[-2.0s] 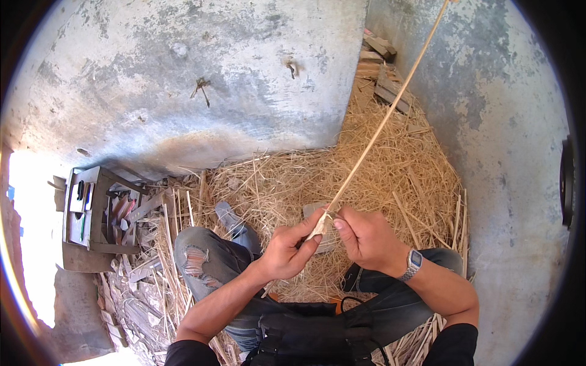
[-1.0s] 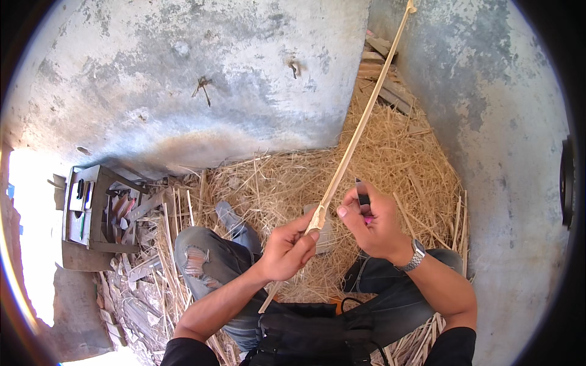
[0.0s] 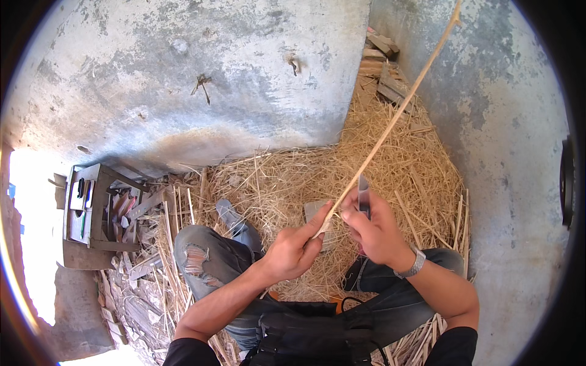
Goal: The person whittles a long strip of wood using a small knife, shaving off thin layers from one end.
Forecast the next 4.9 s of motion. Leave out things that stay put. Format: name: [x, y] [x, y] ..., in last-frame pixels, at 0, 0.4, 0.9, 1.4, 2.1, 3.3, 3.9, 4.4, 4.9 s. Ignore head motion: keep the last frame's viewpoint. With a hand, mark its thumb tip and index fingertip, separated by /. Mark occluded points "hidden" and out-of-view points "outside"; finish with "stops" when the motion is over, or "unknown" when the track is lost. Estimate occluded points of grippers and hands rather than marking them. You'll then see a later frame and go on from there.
long thin wooden strip: [369, 158] [351, 160] [340, 165] [338, 171] [357, 158] [362, 157] [364, 148] [367, 173] [337, 175]
small pink-handled knife: [363, 206] [334, 210] hidden hidden [371, 207] [362, 200] [391, 184] [372, 198] [328, 214]
left hand: [319, 238]/[325, 201] [316, 236]/[320, 203] [317, 236]/[317, 206] [313, 240]/[318, 212] [318, 240]/[327, 210] [318, 236]/[319, 200] [320, 237]/[315, 202] [325, 238]/[335, 220] [308, 222]/[325, 198]
right hand: [348, 208]/[343, 211] [347, 221]/[334, 191] [339, 227]/[317, 197] [334, 230]/[313, 199] [357, 212]/[355, 194] [334, 214]/[345, 198] [367, 182]/[368, 163] [348, 192]/[340, 188] [328, 222]/[340, 223]

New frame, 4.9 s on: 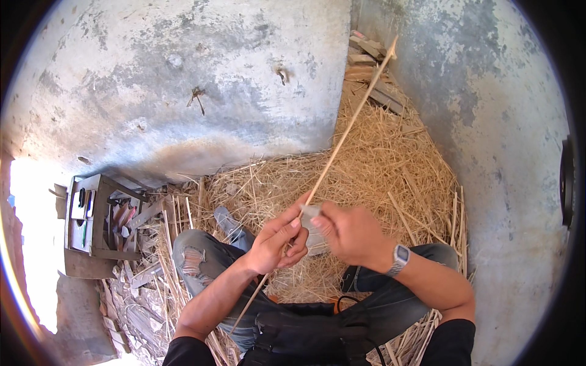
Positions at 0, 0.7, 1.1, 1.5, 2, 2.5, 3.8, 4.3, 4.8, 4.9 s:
long thin wooden strip: [322, 176] [322, 183] [331, 189] [356, 191] [327, 190] [313, 190] [316, 199] [318, 196] [311, 193] [322, 202]
small pink-handled knife: [316, 212] [329, 191] [338, 185] [430, 145] [355, 170] [338, 197] [322, 196] [314, 216] [329, 179] [373, 129]
left hand: [297, 220]/[313, 198] [290, 227]/[311, 213] [294, 235]/[314, 222] [301, 249]/[326, 235] [308, 228]/[322, 213] [299, 221]/[311, 203] [303, 229]/[316, 216] [303, 231]/[312, 230] [302, 227]/[312, 209] [303, 240]/[316, 224]
right hand: [316, 219]/[328, 221] [326, 198]/[341, 200] [341, 190]/[349, 193] [434, 117]/[416, 129] [360, 175]/[351, 181] [337, 202]/[334, 191] [324, 203]/[342, 213] [313, 220]/[331, 228] [328, 186]/[351, 195] [372, 140]/[388, 163]

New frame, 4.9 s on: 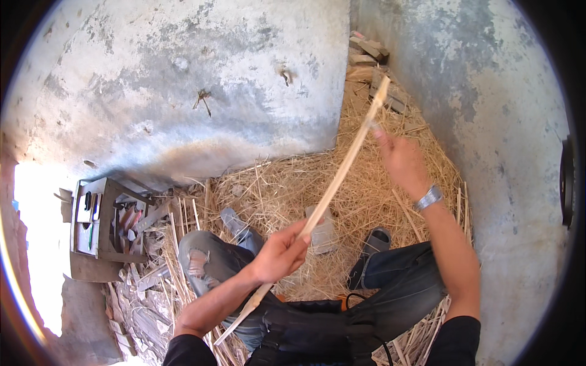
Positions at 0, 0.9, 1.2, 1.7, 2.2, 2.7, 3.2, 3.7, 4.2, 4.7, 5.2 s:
small pink-handled knife: [375, 127] [402, 133] [420, 136] [395, 133] [393, 137] [390, 142] [313, 208] [316, 194] [368, 133] [388, 120] [403, 130]
left hand: [309, 236]/[321, 221] [309, 237]/[320, 222] [306, 234]/[311, 215] [309, 240]/[314, 217] [306, 233]/[308, 214] [308, 236]/[314, 219] [297, 222]/[311, 211] [298, 229]/[310, 211] [299, 233]/[309, 214] [300, 232]/[312, 216] [299, 224]/[318, 223]
right hand: [373, 138]/[390, 160] [407, 112]/[404, 144] [399, 123]/[403, 127] [395, 124]/[399, 127] [414, 149]/[432, 125] [362, 153]/[390, 121] [331, 215]/[322, 203] [330, 202]/[326, 197] [366, 150]/[366, 146] [383, 127]/[382, 123] [384, 129]/[388, 124]

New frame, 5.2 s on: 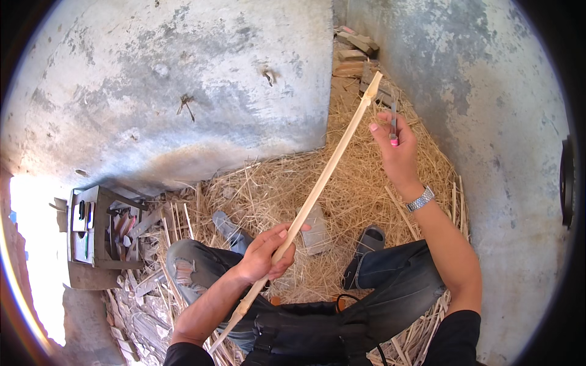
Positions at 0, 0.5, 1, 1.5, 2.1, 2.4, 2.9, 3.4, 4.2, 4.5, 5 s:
long thin wooden strip: [312, 199] [319, 201] [343, 193] [356, 195] [324, 180] [321, 184] [317, 168] [309, 169] [302, 173] [299, 185] [340, 170]
small pink-handled knife: [394, 128] [365, 148] [414, 126] [432, 97] [348, 140] [336, 154] [321, 156] [296, 186] [283, 204] [277, 223] [340, 144]
left hand: [285, 230]/[306, 228] [296, 240]/[310, 239] [295, 261]/[305, 237] [298, 267]/[309, 240] [290, 252]/[299, 222] [293, 250]/[300, 222] [293, 242]/[299, 211] [298, 240]/[299, 210] [289, 235]/[299, 205] [298, 233]/[301, 205] [309, 242]/[309, 222]
right hand: [372, 127]/[377, 122] [343, 161]/[347, 145] [405, 112]/[403, 107] [435, 99]/[433, 82] [355, 143]/[348, 127] [346, 157]/[337, 142] [341, 171]/[325, 148] [320, 198]/[299, 177] [312, 209]/[289, 191] [300, 222]/[278, 210] [339, 153]/[340, 136]

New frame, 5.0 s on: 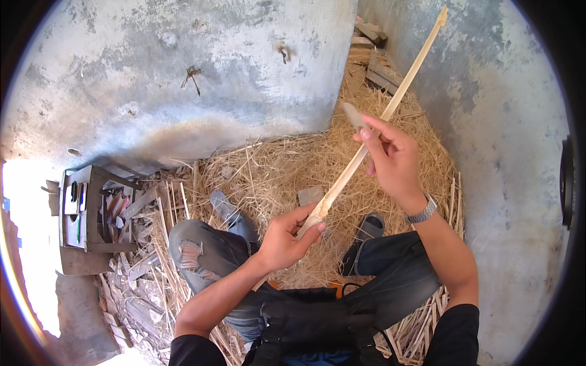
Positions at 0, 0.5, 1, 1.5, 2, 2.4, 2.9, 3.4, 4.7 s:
long thin wooden strip: [360, 156] [338, 139] [347, 140] [342, 147] [345, 141] [349, 141] [337, 142] [339, 139] [342, 139]
small pink-handled knife: [363, 129] [338, 203] [329, 162] [316, 194] [323, 197] [394, 135] [319, 177] [318, 196] [364, 169]
left hand: [322, 227]/[322, 207] [313, 215]/[314, 194] [322, 216]/[326, 198] [314, 216]/[322, 206] [313, 214]/[322, 205] [317, 215]/[323, 200] [317, 212]/[323, 196] [311, 210]/[320, 205] [309, 213]/[316, 192]
right hand: [362, 138]/[363, 121] [334, 204]/[339, 194] [352, 177]/[334, 149] [326, 199]/[313, 173] [328, 194]/[307, 177] [384, 146]/[389, 109] [348, 184]/[323, 164] [325, 197]/[308, 176] [341, 181]/[345, 174]

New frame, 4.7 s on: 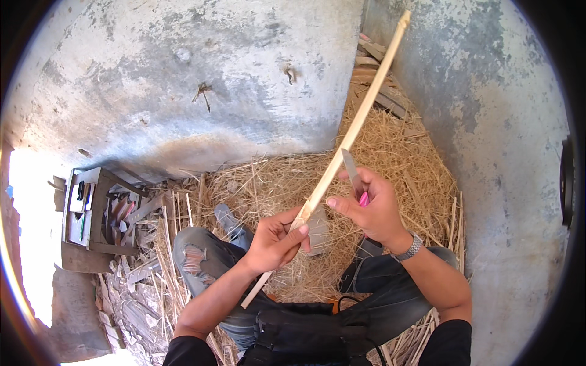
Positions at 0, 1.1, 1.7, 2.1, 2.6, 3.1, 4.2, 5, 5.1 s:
long thin wooden strip: [339, 157] [368, 174] [343, 174] [349, 171] [344, 175] [348, 169] [328, 156] [339, 160] [350, 155]
small pink-handled knife: [358, 186] [419, 128] [366, 145] [379, 131] [362, 141] [379, 129] [335, 196] [360, 176] [374, 162]
left hand: [305, 226]/[313, 208] [305, 242]/[325, 224] [303, 243]/[313, 215] [305, 241]/[315, 213] [309, 240]/[315, 211] [306, 239]/[316, 212] [302, 230]/[306, 197] [312, 238]/[305, 201] [313, 243]/[307, 204]
right hand: [335, 196]/[340, 190] [420, 130]/[424, 110] [382, 157]/[370, 143] [388, 145]/[381, 121] [376, 154]/[369, 134] [385, 142]/[384, 112] [332, 202]/[322, 185] [340, 179]/[343, 183] [353, 160]/[354, 165]

